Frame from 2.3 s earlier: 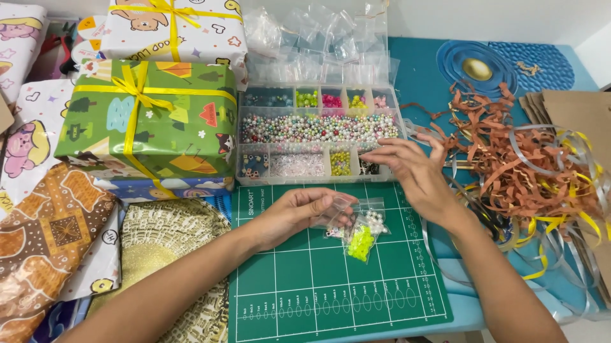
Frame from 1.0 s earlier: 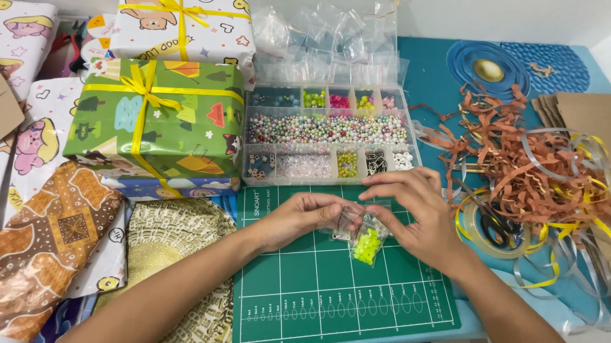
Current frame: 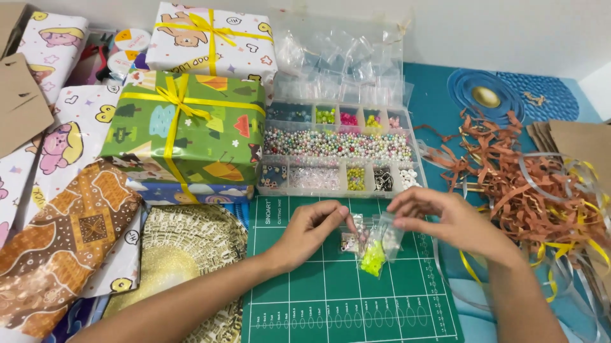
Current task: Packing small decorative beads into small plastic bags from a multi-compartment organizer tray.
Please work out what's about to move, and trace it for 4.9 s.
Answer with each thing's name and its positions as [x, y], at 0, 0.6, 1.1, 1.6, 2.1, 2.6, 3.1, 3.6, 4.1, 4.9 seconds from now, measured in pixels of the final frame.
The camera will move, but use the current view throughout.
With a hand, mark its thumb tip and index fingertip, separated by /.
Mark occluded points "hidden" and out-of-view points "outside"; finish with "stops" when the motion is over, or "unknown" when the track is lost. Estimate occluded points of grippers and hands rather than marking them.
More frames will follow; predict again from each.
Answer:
small clear bag with dark cord clasp: [388, 235] [375, 230] stops
small clear zip bag for pink beads: hidden hidden [365, 84] [355, 176] [354, 233] [350, 229] [356, 231] [351, 233] [352, 224] [350, 220]
left hand: [346, 210]/[355, 230] [348, 210]/[357, 222] [349, 211]/[357, 224] [331, 188]/[353, 197] [354, 219]/[370, 212] [354, 218]/[368, 214] [354, 244]/[367, 229] [357, 226]/[367, 220] [355, 214]/[372, 209] [346, 205]/[367, 207]
right hand: [397, 224]/[387, 215] [373, 88]/[370, 84] [357, 75]/[360, 76] [365, 163]/[365, 157] [362, 214]/[361, 209] [375, 207]/[368, 203] [342, 257]/[343, 233] [357, 228]/[358, 229] [422, 171]/[410, 178] [416, 167]/[424, 182]

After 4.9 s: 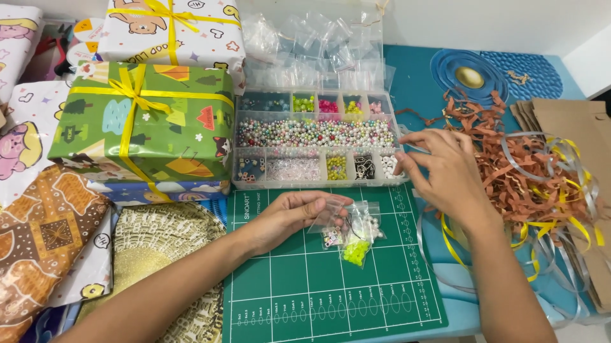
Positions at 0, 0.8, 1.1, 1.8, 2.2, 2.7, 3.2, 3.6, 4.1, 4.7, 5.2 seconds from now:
right hand: [396, 156]/[405, 171] [388, 165]/[397, 180] [406, 157]/[398, 155] [339, 136]/[330, 131] [343, 127]/[336, 123] [332, 104]/[332, 106] [334, 112]/[331, 111] [334, 113]/[332, 109] [330, 104]/[329, 100] [333, 110]/[332, 112] [332, 110]/[329, 114]

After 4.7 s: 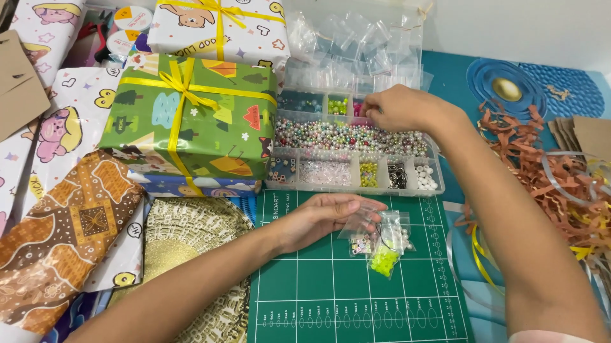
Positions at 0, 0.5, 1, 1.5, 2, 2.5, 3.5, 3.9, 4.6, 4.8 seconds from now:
small clear zip bag for pink beads: [358, 223] [360, 222] [358, 221] [362, 222] [369, 231] stops
pinch of bright pink beads: hidden hidden hidden [372, 105] [390, 205] [378, 216] [376, 214] [363, 245] stops
left hand: [357, 202]/[382, 206] [358, 203]/[382, 206] [357, 201]/[382, 205] [360, 203]/[383, 208] [370, 217]/[389, 220] [367, 216]/[386, 222] [371, 217]/[390, 221] [370, 216]/[389, 220] [366, 221]/[388, 220] [366, 221]/[388, 218]
right hand: [371, 115]/[367, 117] [368, 116]/[363, 118] [367, 117]/[366, 115] [373, 103]/[370, 102] [392, 199]/[387, 200] [383, 211]/[382, 210] [387, 214]/[381, 208] [384, 218]/[377, 211] [385, 220]/[370, 209] [386, 218]/[368, 205]

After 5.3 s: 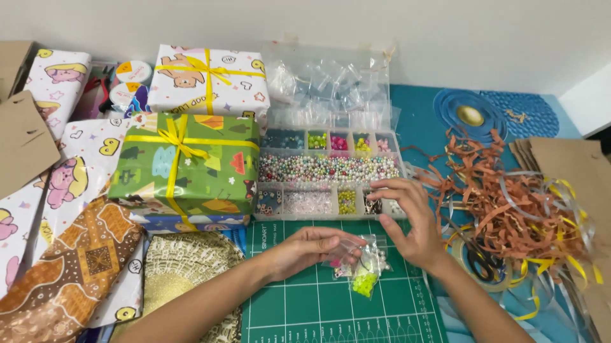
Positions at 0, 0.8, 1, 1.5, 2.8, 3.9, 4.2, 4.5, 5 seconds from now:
pinch of bright pink beads: hidden hidden hidden hidden [347, 149] [361, 208] [359, 227] [358, 230] [358, 222]
right hand: [379, 214]/[369, 199] [347, 148]/[348, 150] [350, 151]/[348, 153] [349, 153]/[346, 152] [346, 157]/[346, 149] [362, 209]/[362, 209] [357, 224]/[352, 222] [361, 226]/[355, 224] [363, 220]/[355, 218]

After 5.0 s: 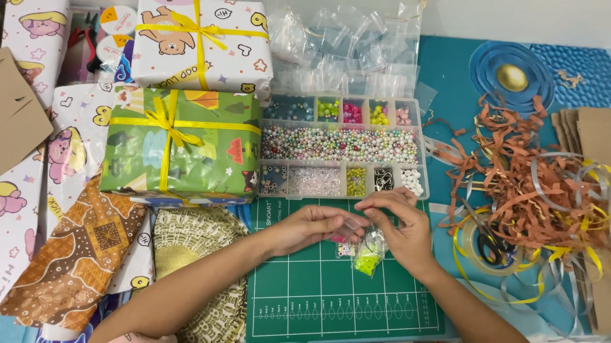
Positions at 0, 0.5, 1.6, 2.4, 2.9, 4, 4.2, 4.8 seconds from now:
pinch of bright pink beads: [362, 211] [359, 217] [361, 213] [360, 216] [338, 237] hidden hidden hidden
right hand: [367, 208]/[359, 206] [362, 216]/[353, 210] [363, 212]/[349, 206] [363, 216]/[347, 212] [365, 214]/[348, 209] [364, 118]/[362, 120] [360, 115]/[363, 122] [363, 118]/[358, 124]

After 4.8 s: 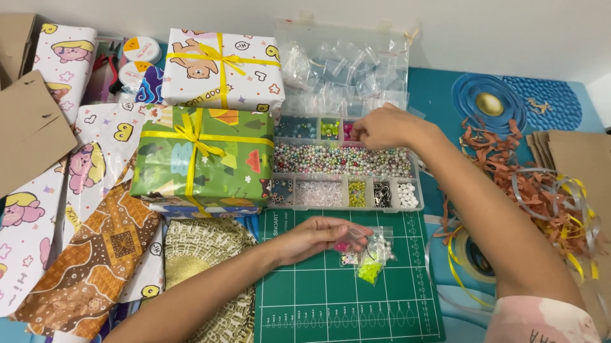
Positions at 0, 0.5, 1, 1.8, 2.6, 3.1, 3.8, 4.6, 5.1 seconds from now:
pinch of bright pink beads: hidden hidden hidden hidden [349, 131] [382, 176] [367, 218] [364, 221] [364, 223]
right hand: [363, 138]/[358, 144] [368, 139]/[356, 144] [355, 138]/[355, 141] [363, 147]/[356, 143] [353, 134]/[352, 131] [384, 178]/[380, 172] [370, 220]/[366, 213] [367, 224]/[362, 215] [367, 225]/[361, 216]

